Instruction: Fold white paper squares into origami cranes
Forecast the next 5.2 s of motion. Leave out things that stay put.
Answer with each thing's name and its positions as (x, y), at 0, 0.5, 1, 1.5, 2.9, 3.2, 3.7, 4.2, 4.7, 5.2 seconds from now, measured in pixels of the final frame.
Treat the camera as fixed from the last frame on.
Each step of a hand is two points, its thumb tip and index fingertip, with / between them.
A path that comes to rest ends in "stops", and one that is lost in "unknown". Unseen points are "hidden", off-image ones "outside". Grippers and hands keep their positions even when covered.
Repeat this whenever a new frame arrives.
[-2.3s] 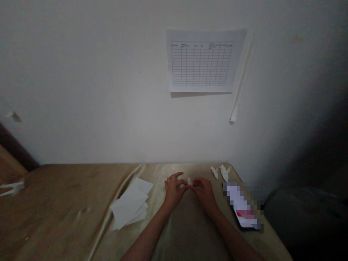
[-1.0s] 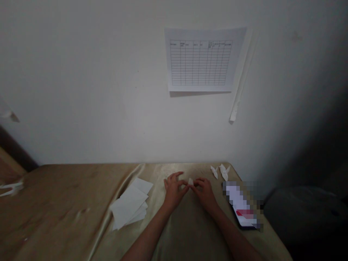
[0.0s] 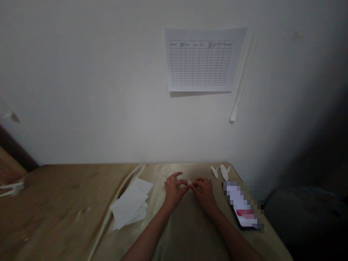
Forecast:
partly folded white paper crane: (190, 184) (190, 188) (190, 191) stops
left hand: (189, 186)/(188, 185) (188, 186)/(189, 185) (187, 186)/(188, 185) (187, 190)/(188, 185) (188, 194)/(188, 191) (189, 195)/(189, 191) (188, 194)/(189, 191) (187, 195)/(187, 182) (188, 194)/(189, 191) (189, 191)/(190, 188)
right hand: (191, 185)/(191, 186) (191, 184)/(191, 185) (191, 187)/(191, 188) (192, 190)/(192, 188) (193, 189)/(191, 190) (193, 190)/(191, 190) (192, 193)/(191, 194) (192, 192)/(191, 189) (192, 192)/(189, 184) (194, 190)/(190, 185)

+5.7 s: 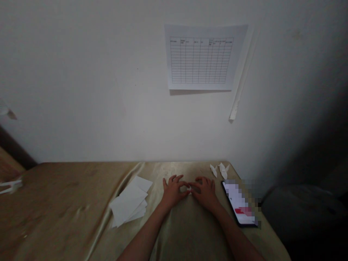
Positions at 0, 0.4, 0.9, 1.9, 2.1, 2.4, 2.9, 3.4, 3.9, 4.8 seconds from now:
left hand: (189, 194)/(189, 188) (188, 194)/(187, 183) (188, 195)/(188, 183) (188, 193)/(189, 189) (187, 192)/(188, 189) (187, 193)/(188, 190) (187, 195)/(188, 192) (187, 196)/(188, 194) (187, 195)/(189, 194) (184, 199)/(188, 193)
right hand: (192, 191)/(190, 184) (193, 192)/(190, 183) (193, 192)/(190, 183) (194, 191)/(192, 187) (193, 190)/(192, 189) (192, 189)/(192, 191) (194, 191)/(190, 192) (194, 192)/(189, 195) (193, 192)/(189, 194) (191, 194)/(192, 192)

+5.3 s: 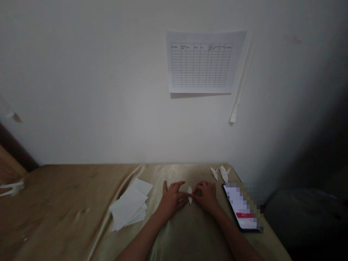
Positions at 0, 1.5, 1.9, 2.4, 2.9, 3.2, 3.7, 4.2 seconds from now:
left hand: (187, 201)/(191, 196) (185, 200)/(187, 196) (184, 199)/(186, 192) (182, 195)/(184, 184) (181, 194)/(183, 188) (184, 196)/(187, 191) (186, 197)/(186, 191) (186, 198)/(188, 189)

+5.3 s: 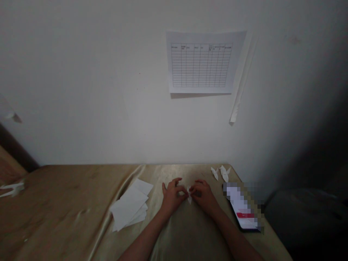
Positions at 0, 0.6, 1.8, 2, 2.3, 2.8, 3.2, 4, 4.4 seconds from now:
left hand: (186, 196)/(188, 195) (185, 197)/(188, 195) (187, 197)/(189, 195) (187, 197)/(189, 196) (188, 196)/(189, 196) (187, 200)/(189, 196) (187, 198)/(189, 196) (187, 201)/(188, 197) (186, 198)/(185, 186)

